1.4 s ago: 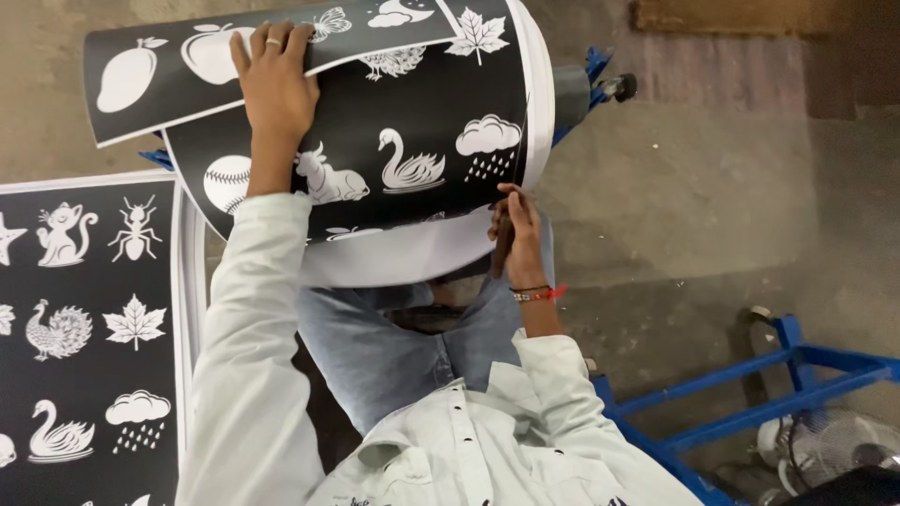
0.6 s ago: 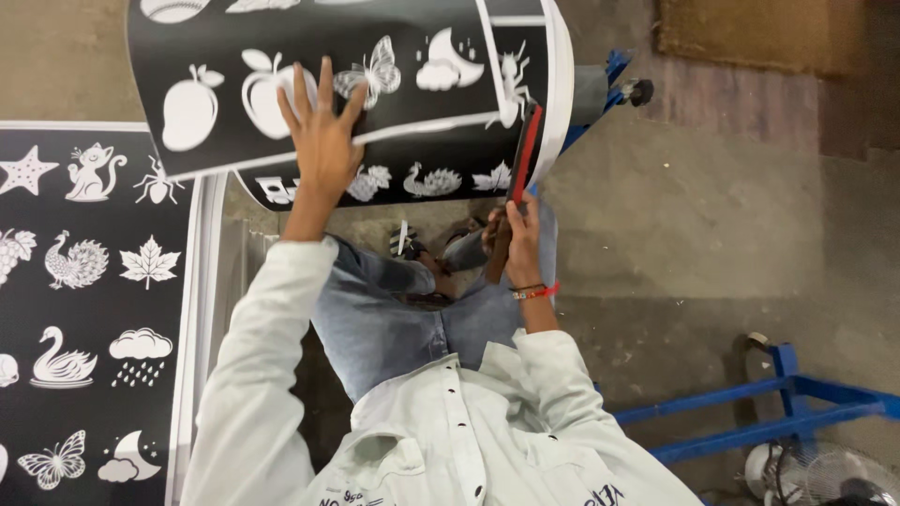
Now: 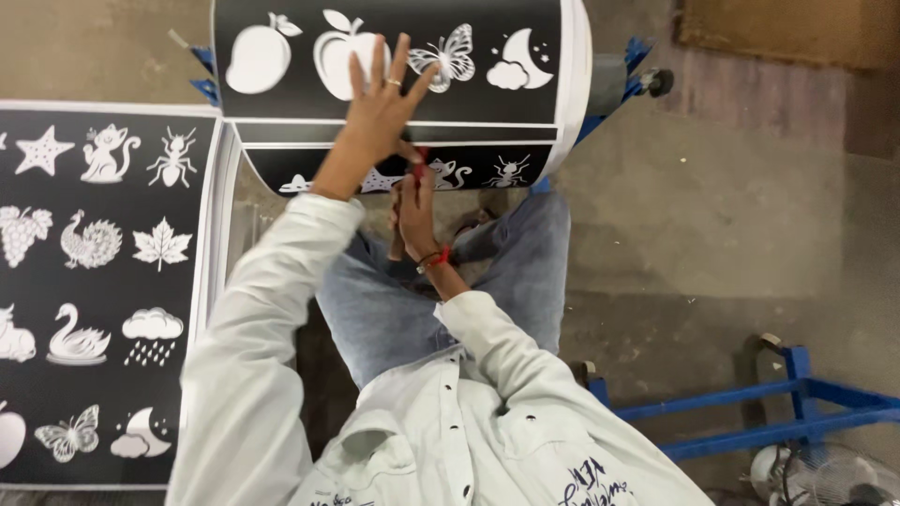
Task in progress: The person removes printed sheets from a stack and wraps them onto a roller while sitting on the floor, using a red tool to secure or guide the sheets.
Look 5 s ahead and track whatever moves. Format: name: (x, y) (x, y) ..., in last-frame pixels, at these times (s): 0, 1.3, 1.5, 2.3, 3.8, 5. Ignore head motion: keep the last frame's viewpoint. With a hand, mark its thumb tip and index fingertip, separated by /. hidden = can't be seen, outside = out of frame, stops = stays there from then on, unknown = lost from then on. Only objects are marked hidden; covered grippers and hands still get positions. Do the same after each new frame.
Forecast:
long red knife with wooden handle: (412, 194) (580, 149) (564, 180) (323, 211) hidden (550, 168)
roll of black-and-white printed sheets: (408, 141) (398, 126) (414, 160) (438, 161) (438, 161) (454, 145)
bunch of black-and-white picture sheets: (387, 49) (310, 24) (327, 56) (374, 65) (381, 61) (326, 64)
left hand: (419, 165)/(437, 60) (354, 83)/(351, 18) (362, 121)/(370, 80) (417, 153)/(428, 94) (437, 175)/(428, 99) (401, 141)/(394, 81)
right hand: (405, 174)/(408, 165) (533, 171)/(556, 180) (521, 193)/(541, 204) (356, 218)/(364, 229) (363, 186)/(352, 201) (544, 171)/(528, 182)

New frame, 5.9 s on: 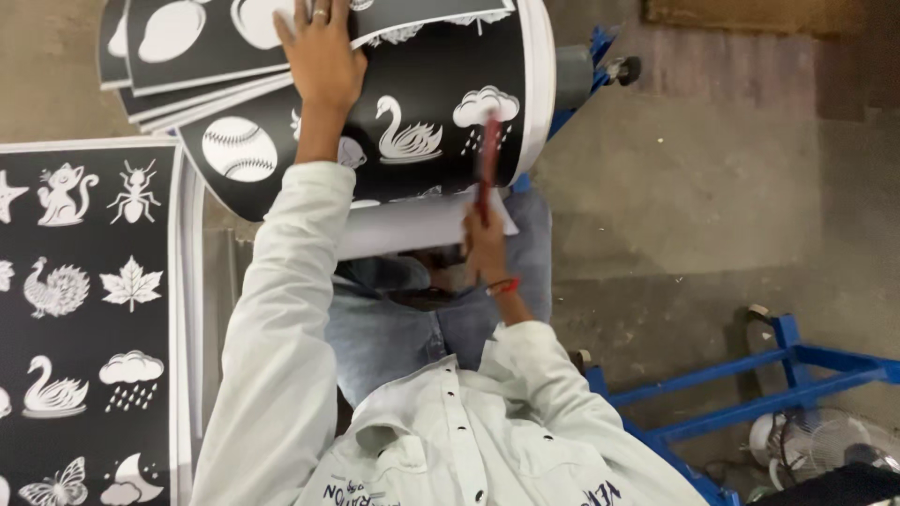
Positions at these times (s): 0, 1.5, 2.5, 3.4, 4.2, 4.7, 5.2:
long red knife with wooden handle: (485, 194) hidden (535, 184) (405, 181) hidden hidden (471, 324)
roll of black-and-white printed sheets: (387, 119) (426, 183) (431, 161) (450, 169) stops
bunch of black-and-white picture sheets: (288, 31) (339, 87) (312, 67) (347, 55) (354, 90) (346, 91) (357, 92)
left hand: (351, 49)/outside (384, 186)/(384, 112) (373, 149)/(358, 83) (409, 132)/(389, 62) (413, 179)/(400, 110) (383, 144)/(388, 105) (389, 151)/(404, 111)
right hand: (468, 206)/(468, 211) (357, 212)/(355, 220) (496, 183)/(513, 199) (447, 170)/(435, 182) (353, 213)/(354, 200) (357, 225)/(358, 222) (492, 323)/(491, 315)

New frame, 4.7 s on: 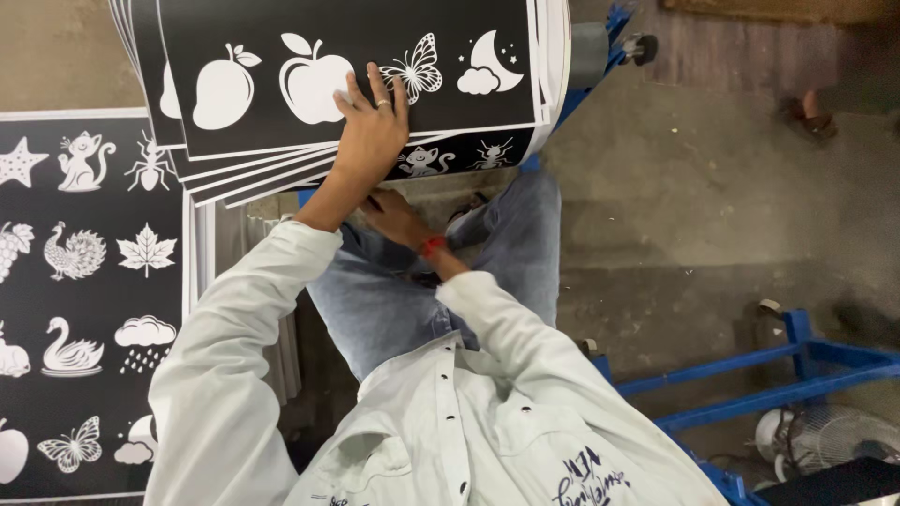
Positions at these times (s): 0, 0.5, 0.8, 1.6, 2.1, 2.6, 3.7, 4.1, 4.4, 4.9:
bunch of black-and-white picture sheets: (349, 59) (360, 60) (382, 72) (420, 92) (362, 104) (407, 80) (197, 118) (71, 258) (59, 281) (55, 282)
left hand: (386, 117)/(392, 76) (392, 124)/(408, 83) (392, 179)/(410, 140) (286, 230)/(288, 216) (180, 193)/(177, 186) (204, 170)/(195, 159) (157, 352)/(154, 352) (68, 450)/(78, 448) (84, 452)/(95, 444) (90, 447)/(98, 455)
right hand: (357, 200)/(359, 197) (489, 305)/(488, 298) (588, 125)/(544, 128) (438, 237)/(415, 236) (550, 154)/(561, 133) (596, 98)/(614, 78) (416, 153)/(433, 116) (82, 146)/(57, 120) (141, 229)/(142, 224) (243, 244)/(244, 241)

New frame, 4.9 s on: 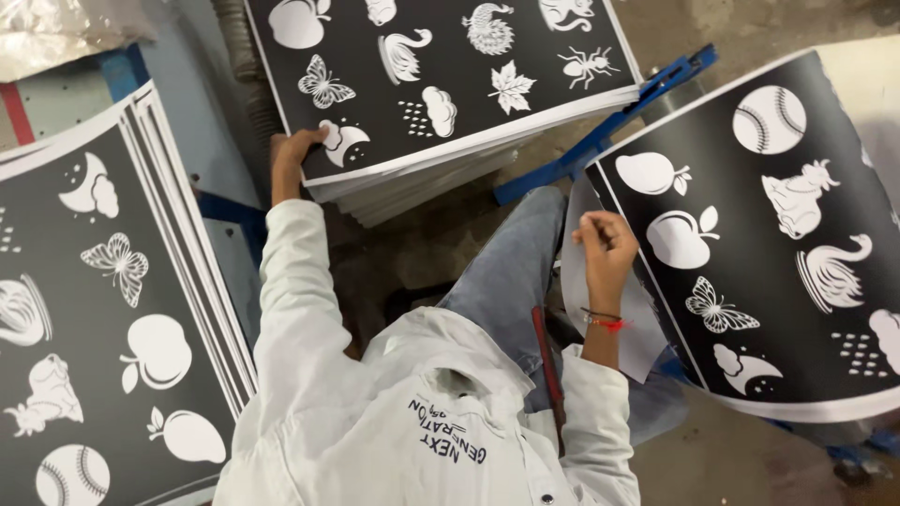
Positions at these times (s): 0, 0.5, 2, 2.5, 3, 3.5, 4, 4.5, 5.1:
long red knife with wooden handle: (550, 374) (550, 374) (550, 363) (581, 375) (748, 381) (737, 366) (760, 355) (602, 237) (761, 414)
roll of black-and-white printed sheets: (752, 239) (752, 239) (839, 297) (800, 229) (795, 232) (795, 227) (792, 232) (785, 256) (750, 266)
bunch of black-and-white picture sheets: (436, 31) (435, 25) (443, 3) stops
left hand: (323, 133)/(312, 137) (350, 142)/(319, 134) outside/(885, 282) (865, 196)/(895, 166) (749, 234)/(790, 211) (754, 228)/(789, 211) (843, 266)/(880, 216) (738, 274)/(814, 249) (798, 194)/(859, 167)
right hand: (585, 218)/(586, 217) (608, 299)/(607, 299) (566, 416)/(585, 413) (602, 434)/(599, 424) (741, 426)/(747, 393) (766, 391)/(748, 379) (798, 363)/(792, 361) (616, 250)/(620, 239) (758, 376)/(783, 410)

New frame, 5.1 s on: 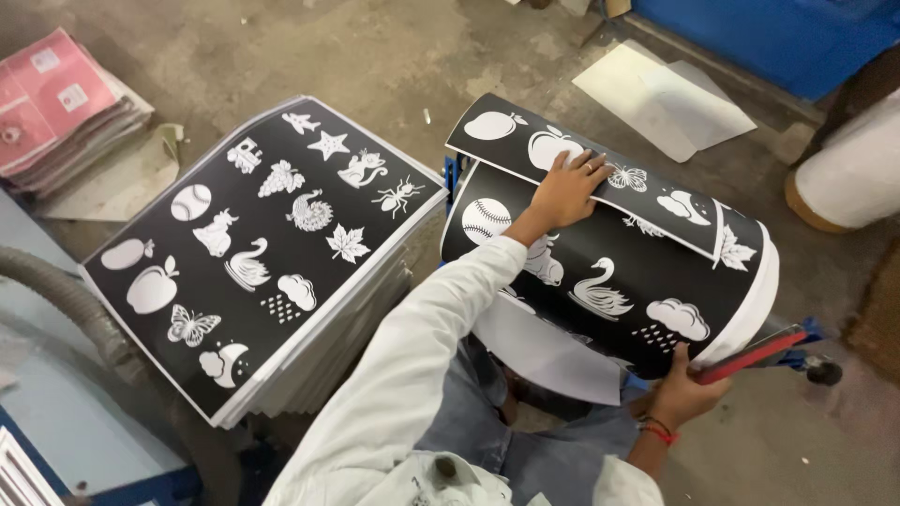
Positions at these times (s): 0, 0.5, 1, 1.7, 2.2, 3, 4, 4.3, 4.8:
long red knife with wooden handle: (724, 368) (668, 386) (696, 393) (696, 358) (704, 368) (658, 355) (673, 360) (664, 361) (686, 357)
roll of black-and-white printed sheets: (605, 267) (609, 322) (591, 268) (606, 255) (613, 258) (607, 294) (587, 300) stops
bunch of black-and-white picture sheets: (591, 166) (578, 205) (595, 182) (605, 161) (606, 166) (629, 207) (629, 213) (627, 220) (624, 204)
left hand: (592, 201)/(610, 166) (544, 266)/(572, 233) (583, 232)/(611, 194) (641, 180)/(640, 160) (623, 198)/(638, 159) (613, 258)/(641, 222) (629, 261)/(650, 224) (624, 285)/(654, 240) (635, 266)/(664, 218)
right hand: (679, 345)/(717, 360) (625, 358)/(642, 383) (684, 389)/(678, 390) (693, 350)/(685, 345) (700, 357)/(697, 351) (648, 348)/(648, 347) (670, 351)/(670, 349) (669, 351)/(668, 348) (667, 355)/(660, 351)

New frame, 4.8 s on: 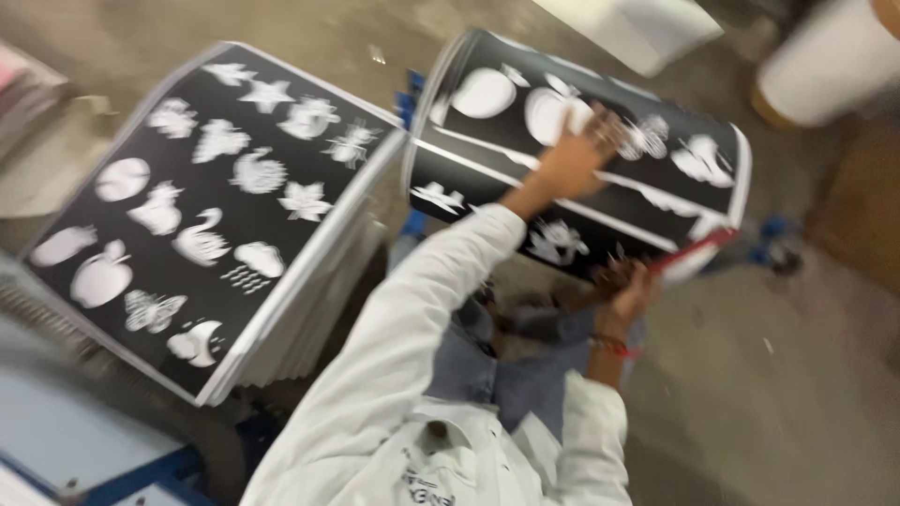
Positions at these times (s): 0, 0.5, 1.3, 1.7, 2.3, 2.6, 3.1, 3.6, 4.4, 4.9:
long red knife with wooden handle: (661, 266) (659, 267) (598, 256) (514, 199) (469, 168) (456, 164) (395, 185) (597, 309) (710, 275) (671, 296)
roll of black-and-white printed sheets: (570, 204) (570, 204) (570, 204) (570, 204) (570, 204) (570, 204) (570, 204) (568, 180) (564, 190) (574, 219)
bunch of black-and-white picture sheets: (591, 121) (581, 105) (586, 112) (595, 124) (594, 120) (588, 118) (591, 123) (579, 97) (558, 116) (548, 124)
left hand: (606, 183)/(630, 130) (605, 159)/(617, 110) (607, 162)/(619, 115) (590, 222)/(626, 132) (591, 173)/(626, 134) (592, 161)/(621, 130) (587, 170)/(620, 136) (580, 127)/(601, 92) (558, 172)/(585, 119) (532, 191)/(564, 159)
right hand: (643, 267)/(636, 264) (655, 264)/(649, 265) (597, 246)/(593, 247) (503, 215)/(502, 219) (460, 166)/(459, 172) (443, 157)/(442, 163) (395, 197)/(394, 200) (588, 319)/(586, 312) (665, 269)/(701, 271) (634, 291)/(663, 289)

